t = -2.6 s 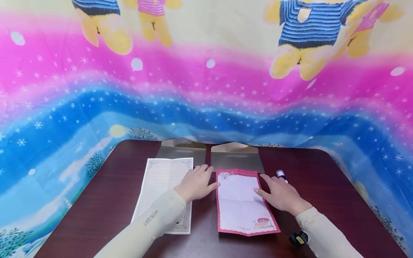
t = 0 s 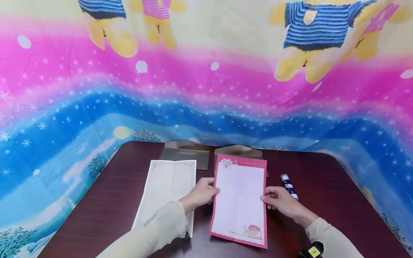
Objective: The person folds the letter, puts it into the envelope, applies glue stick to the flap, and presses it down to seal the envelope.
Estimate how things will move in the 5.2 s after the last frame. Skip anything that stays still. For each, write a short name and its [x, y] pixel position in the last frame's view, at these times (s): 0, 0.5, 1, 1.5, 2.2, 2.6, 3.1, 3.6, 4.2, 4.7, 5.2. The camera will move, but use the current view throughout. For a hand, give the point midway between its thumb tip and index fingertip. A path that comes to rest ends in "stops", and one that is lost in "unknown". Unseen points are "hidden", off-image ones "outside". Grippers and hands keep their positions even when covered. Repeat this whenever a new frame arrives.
pink-bordered letter paper: [240, 197] [240, 195] [240, 195] [243, 205] [238, 211] [237, 212] [228, 202] [229, 204] [234, 194] [234, 196] [237, 200]
left hand: [223, 187] [221, 190] [219, 189] [219, 185] [221, 195] [224, 198] [223, 192] [224, 189] [218, 186] [218, 184] [222, 187]
right hand: [262, 199] [261, 195] [261, 191] [263, 190] [259, 194] [254, 193] [242, 194] [236, 197] [260, 181] [257, 184] [253, 196]

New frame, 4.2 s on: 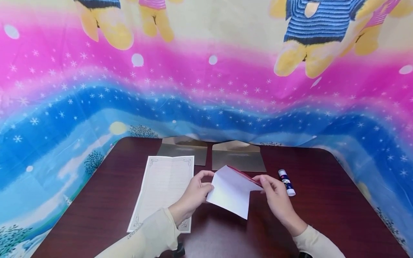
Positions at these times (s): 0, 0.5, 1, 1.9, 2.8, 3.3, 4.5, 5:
pink-bordered letter paper: [232, 191] [232, 193] [236, 197] [228, 217] [236, 204] [237, 200] [230, 202] [231, 189]
left hand: [216, 182] [216, 181] [220, 183] [238, 201] [221, 195] [220, 189] [222, 195] [222, 188]
right hand: [258, 177] [256, 181] [251, 193] [238, 200] [251, 189] [256, 188] [246, 188] [243, 190]

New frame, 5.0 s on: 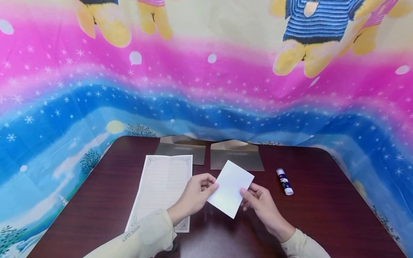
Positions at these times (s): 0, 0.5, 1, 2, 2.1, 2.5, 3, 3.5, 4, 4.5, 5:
pink-bordered letter paper: [230, 188] [242, 187] [252, 183] [254, 181] [254, 181] [254, 181] [254, 180] [254, 180] [255, 181] [257, 179] [270, 176]
gold envelope: [236, 156] [236, 156] [236, 156] [234, 156] [233, 158] [233, 164] [234, 164] [234, 165] [235, 167] [238, 169] [231, 176]
left hand: [221, 188] [221, 174] [219, 157] [223, 170] [223, 176] [228, 189] [219, 161] [218, 161] [216, 166] [223, 155] [220, 153]
right hand: [241, 189] [249, 190] [259, 186] [261, 184] [261, 183] [262, 183] [261, 183] [261, 183] [263, 184] [264, 182] [277, 177]

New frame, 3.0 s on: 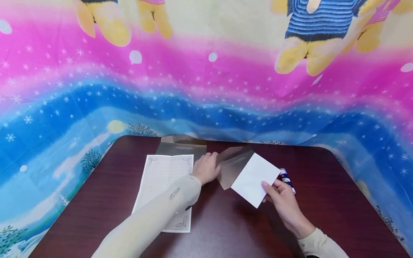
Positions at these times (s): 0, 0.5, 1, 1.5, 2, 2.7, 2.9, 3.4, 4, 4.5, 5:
pink-bordered letter paper: [256, 180] [256, 180] [257, 181] [259, 179] [272, 176] [263, 192] [257, 196] [265, 184] [260, 188] [269, 182] [260, 179]
gold envelope: [235, 164] [235, 165] [236, 166] [240, 169] [233, 176] [222, 188] [223, 190] [233, 175] [232, 175] [231, 176] [234, 180]
left hand: [220, 161] [219, 161] [217, 165] [224, 154] [221, 153] [219, 157] [219, 157] [210, 143] [228, 172] [223, 173] [227, 178]
right hand: [263, 183] [262, 183] [265, 184] [266, 182] [279, 178] [268, 186] [264, 191] [270, 183] [267, 186] [276, 180] [267, 177]

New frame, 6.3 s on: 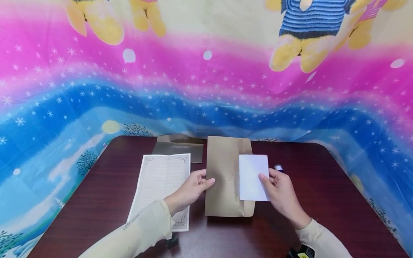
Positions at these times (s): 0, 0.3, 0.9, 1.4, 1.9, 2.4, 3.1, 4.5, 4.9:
pink-bordered letter paper: [254, 178] [253, 180] [251, 181] [248, 181] [246, 182] hidden hidden hidden hidden
gold envelope: [228, 176] [228, 177] [230, 179] [231, 179] [233, 181] [233, 181] [230, 176] [218, 168] [215, 166]
right hand: [261, 175] [258, 177] [255, 177] [249, 179] [242, 182] [236, 180] [238, 177] [260, 180] [256, 182]

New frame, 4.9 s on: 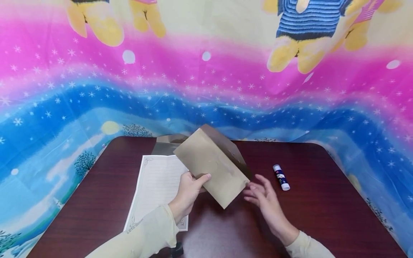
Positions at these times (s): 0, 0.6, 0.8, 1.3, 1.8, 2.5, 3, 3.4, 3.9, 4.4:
gold envelope: [214, 166] [216, 170] [221, 169] [227, 170] [229, 179] [229, 190] [229, 192] stops
left hand: [212, 174] [209, 174] [199, 169] [198, 177] [200, 190] [199, 201] [200, 202] [202, 203] [204, 206] [205, 205]
right hand: [255, 181] [245, 196] [250, 193] [260, 182] [263, 188] [262, 200] [262, 202] stops

